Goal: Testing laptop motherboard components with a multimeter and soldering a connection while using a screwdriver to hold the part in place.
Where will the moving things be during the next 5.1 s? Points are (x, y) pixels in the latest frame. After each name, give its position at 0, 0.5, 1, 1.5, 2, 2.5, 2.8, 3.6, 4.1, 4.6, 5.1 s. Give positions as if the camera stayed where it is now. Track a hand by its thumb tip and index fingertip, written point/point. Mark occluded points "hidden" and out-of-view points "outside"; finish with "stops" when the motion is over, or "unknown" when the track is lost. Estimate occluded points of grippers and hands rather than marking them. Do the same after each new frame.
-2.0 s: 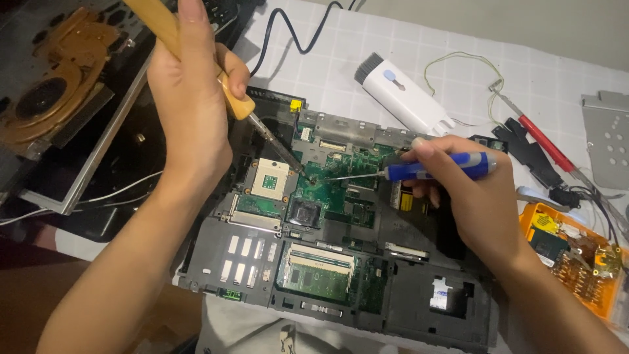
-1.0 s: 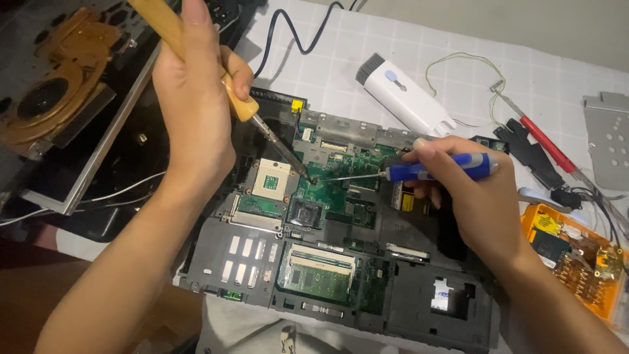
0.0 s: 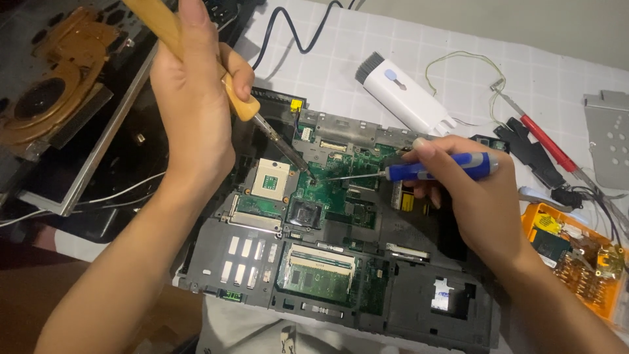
wooden-handled soldering iron: (241, 102) (241, 101) (242, 101) (240, 101) (237, 101) (236, 101) (237, 102) (243, 105) (242, 107) (242, 111) (242, 119)
left hand: (190, 8)/(215, 62) (187, 5)/(210, 61) (189, 6)/(206, 65) (188, 6)/(210, 64) (183, 4)/(201, 65) (178, 2)/(201, 64) (181, 5)/(201, 61) (185, 7)/(210, 68) (185, 6)/(215, 83) (180, 17)/(216, 67) (173, 33)/(216, 71)
right hand: (420, 145)/(405, 163) (421, 143)/(404, 162) (420, 143)/(406, 162) (420, 145)/(405, 160) (417, 147)/(405, 163) (415, 147)/(403, 167) (410, 152)/(403, 171) (406, 157)/(418, 188) stops

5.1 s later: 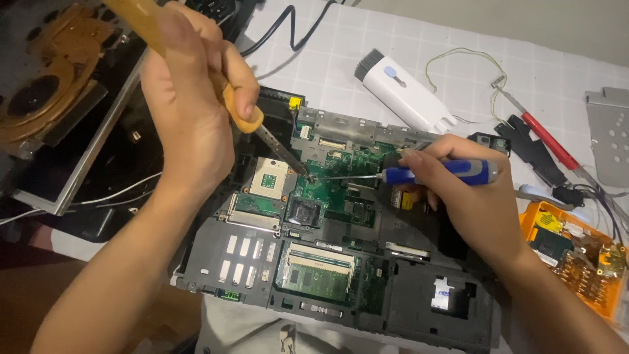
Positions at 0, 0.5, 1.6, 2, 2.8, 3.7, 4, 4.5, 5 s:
left hand: (170, 27)/(215, 67) (152, 55)/(208, 73) (159, 65)/(213, 79) (164, 62)/(210, 78) (167, 42)/(216, 71) (159, 27)/(209, 65) (161, 25)/(214, 65) (165, 39)/(213, 68) (163, 56)/(207, 72)

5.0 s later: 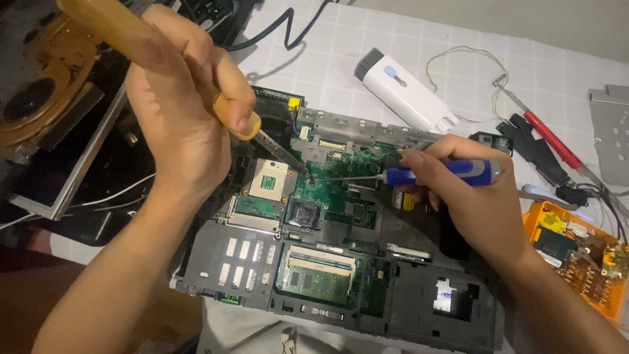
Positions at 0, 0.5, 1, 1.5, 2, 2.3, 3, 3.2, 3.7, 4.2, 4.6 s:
wooden-handled soldering iron: (234, 120) (236, 122) (231, 122) (236, 123) (235, 123) (236, 123) (236, 123) (238, 121) (235, 122) (224, 114) (217, 110)
left hand: (158, 58)/(204, 74) (155, 67)/(208, 80) (144, 59)/(201, 78) (166, 63)/(206, 81) (166, 59)/(207, 82) (161, 62)/(205, 80) (189, 33)/(216, 71) (190, 37)/(216, 72) (165, 45)/(203, 74) (132, 25)/(182, 69) (113, 19)/(173, 62)
right hand: (408, 154)/(417, 187) (411, 154)/(414, 184) (409, 154)/(418, 187) (410, 154)/(416, 184) (410, 154)/(413, 182) (409, 154)/(416, 184) (408, 153)/(418, 187) (407, 155)/(417, 186) (410, 154)/(417, 185) (412, 154)/(408, 176) (410, 154)/(415, 185)

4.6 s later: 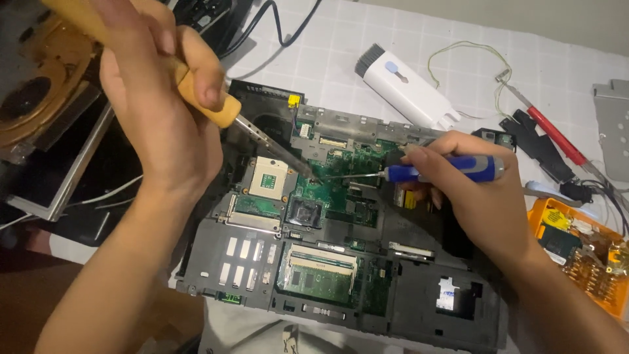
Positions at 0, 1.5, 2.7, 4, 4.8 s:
wooden-handled soldering iron: (214, 106) (217, 95) (218, 87) (239, 100) (249, 110)
left hand: (103, 11)/(168, 57) (142, 8)/(171, 67) outside/(169, 51) (176, 2)/(202, 65) (188, 25)/(217, 67)

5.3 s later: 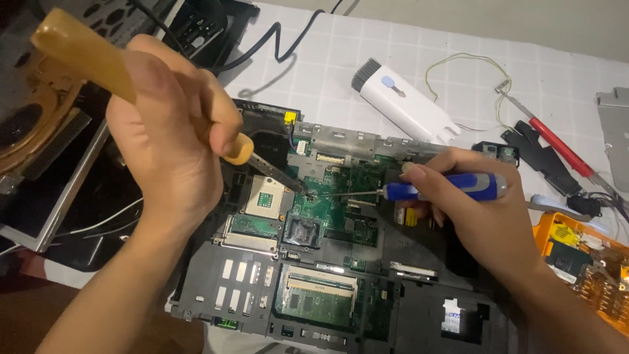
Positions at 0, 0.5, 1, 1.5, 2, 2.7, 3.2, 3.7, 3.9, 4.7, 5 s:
wooden-handled soldering iron: (228, 145) (234, 166) (232, 159) (228, 158) (227, 157) (229, 155) (233, 159) (236, 166) (232, 155) (211, 144) (209, 143)
left hand: (145, 67)/(192, 100) (121, 130)/(173, 170) (138, 119)/(197, 144) (127, 117)/(190, 144) (136, 100)/(194, 119) (134, 107)/(194, 144) (142, 130)/(192, 167) (166, 123)/(193, 173) (196, 80)/(211, 120) (132, 48)/(184, 125) (131, 44)/(185, 120)

